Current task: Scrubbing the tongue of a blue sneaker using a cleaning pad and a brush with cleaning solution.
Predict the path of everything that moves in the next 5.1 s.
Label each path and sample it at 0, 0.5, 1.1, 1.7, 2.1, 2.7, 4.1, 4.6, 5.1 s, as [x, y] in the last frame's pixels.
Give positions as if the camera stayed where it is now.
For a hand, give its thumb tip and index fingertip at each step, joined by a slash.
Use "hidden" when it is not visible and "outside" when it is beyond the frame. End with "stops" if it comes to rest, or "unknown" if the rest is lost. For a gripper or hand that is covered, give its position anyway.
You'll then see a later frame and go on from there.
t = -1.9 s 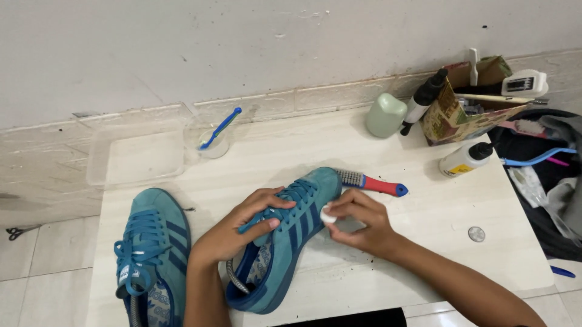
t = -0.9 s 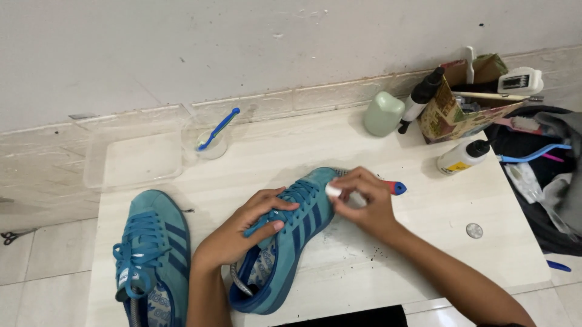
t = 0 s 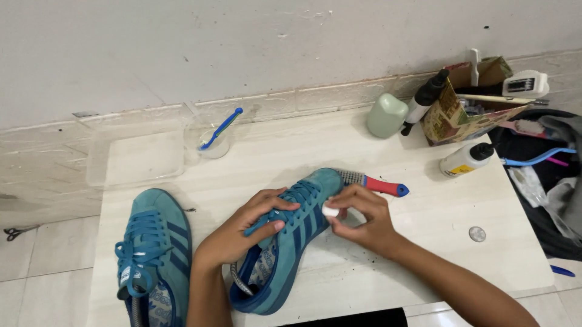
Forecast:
small white cleaning pad: [330, 211] [341, 191] [337, 190] [335, 193] [337, 186] [332, 205] [336, 205] [342, 191] [341, 195]
right hand: [325, 217]/[327, 205] [334, 197]/[338, 186] [331, 197]/[334, 185] [330, 199]/[331, 188] [334, 191]/[335, 180] [327, 210]/[328, 200] [330, 210]/[333, 202] [335, 196]/[338, 186] [332, 202]/[336, 191]

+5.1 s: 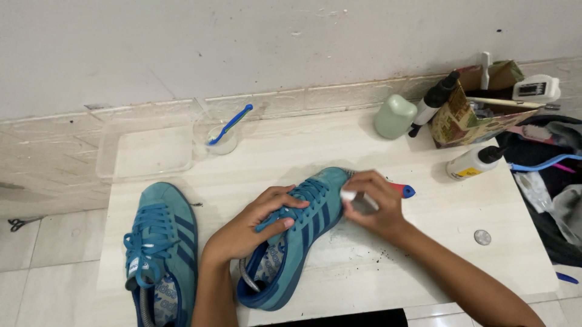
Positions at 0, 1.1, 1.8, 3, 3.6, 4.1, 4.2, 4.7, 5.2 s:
small white cleaning pad: [348, 194] [348, 182] [345, 189] [347, 194] [337, 215] [347, 185] [350, 181] [335, 206] [343, 181]
right hand: [339, 202]/[343, 191] [342, 186]/[343, 176] [336, 195]/[338, 184] [339, 200]/[341, 189] [330, 219]/[330, 210] [340, 191]/[342, 180] [343, 188]/[345, 176] [326, 209]/[327, 200] [337, 184]/[337, 176]

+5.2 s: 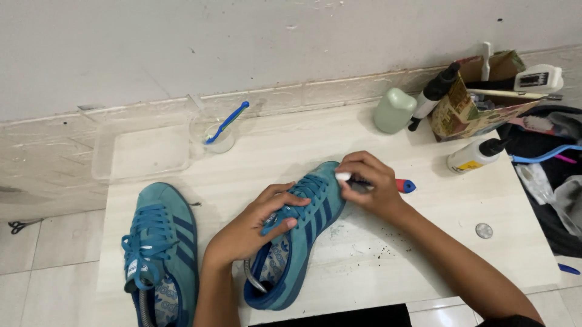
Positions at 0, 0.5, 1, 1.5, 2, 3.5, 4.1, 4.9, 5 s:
small white cleaning pad: [343, 176] [337, 203] [342, 198] [346, 191] [338, 222] [342, 193] [341, 189] [340, 204] [337, 211]
right hand: [337, 180]/[337, 172] [330, 208]/[329, 197] [334, 204]/[334, 193] [337, 196]/[339, 185] [332, 224]/[331, 218] [335, 199]/[336, 189] [335, 193]/[336, 183] [333, 208]/[333, 199] [331, 217]/[331, 206]

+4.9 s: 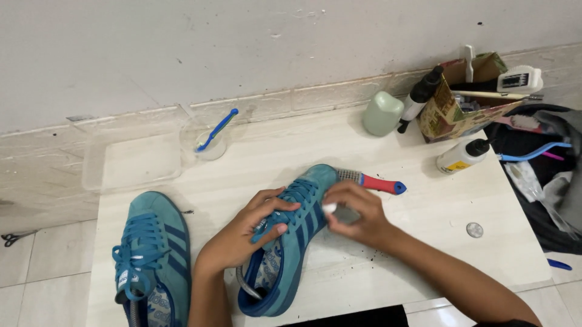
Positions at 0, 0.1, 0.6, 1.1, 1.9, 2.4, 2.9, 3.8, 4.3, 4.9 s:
small white cleaning pad: [329, 208] [327, 215] [308, 229] [311, 224] [306, 233] [310, 226] [313, 224] [322, 223] [330, 202] [334, 190]
right hand: [323, 213]/[323, 204] [321, 221]/[320, 211] [302, 236]/[302, 226] [306, 229]/[305, 220] [299, 242]/[299, 229] [304, 231]/[304, 222] [308, 228]/[308, 220] [315, 228]/[317, 218] [327, 205]/[326, 198] [329, 192]/[330, 186]

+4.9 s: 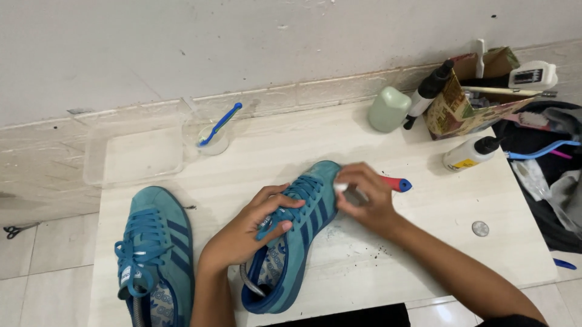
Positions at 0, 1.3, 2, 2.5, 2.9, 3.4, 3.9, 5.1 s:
small white cleaning pad: [340, 187] [340, 201] [304, 251] [296, 274] [295, 270] [293, 291] [296, 266] [301, 271]
right hand: [334, 190]/[335, 183] [333, 204]/[335, 197] [301, 259]/[305, 257] [300, 290]/[295, 282] [299, 287]/[296, 279] [298, 310]/[294, 299] [302, 289]/[298, 277] [300, 276]/[297, 268]

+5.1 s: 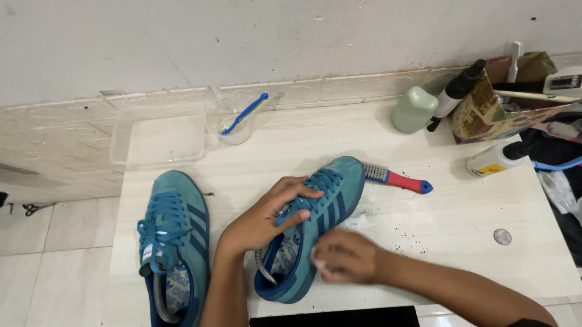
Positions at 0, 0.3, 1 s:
small white cleaning pad: [318, 263] [308, 277] [332, 232]
right hand: [317, 267]/[314, 259] [310, 285]/[307, 279] [327, 235]/[328, 225]

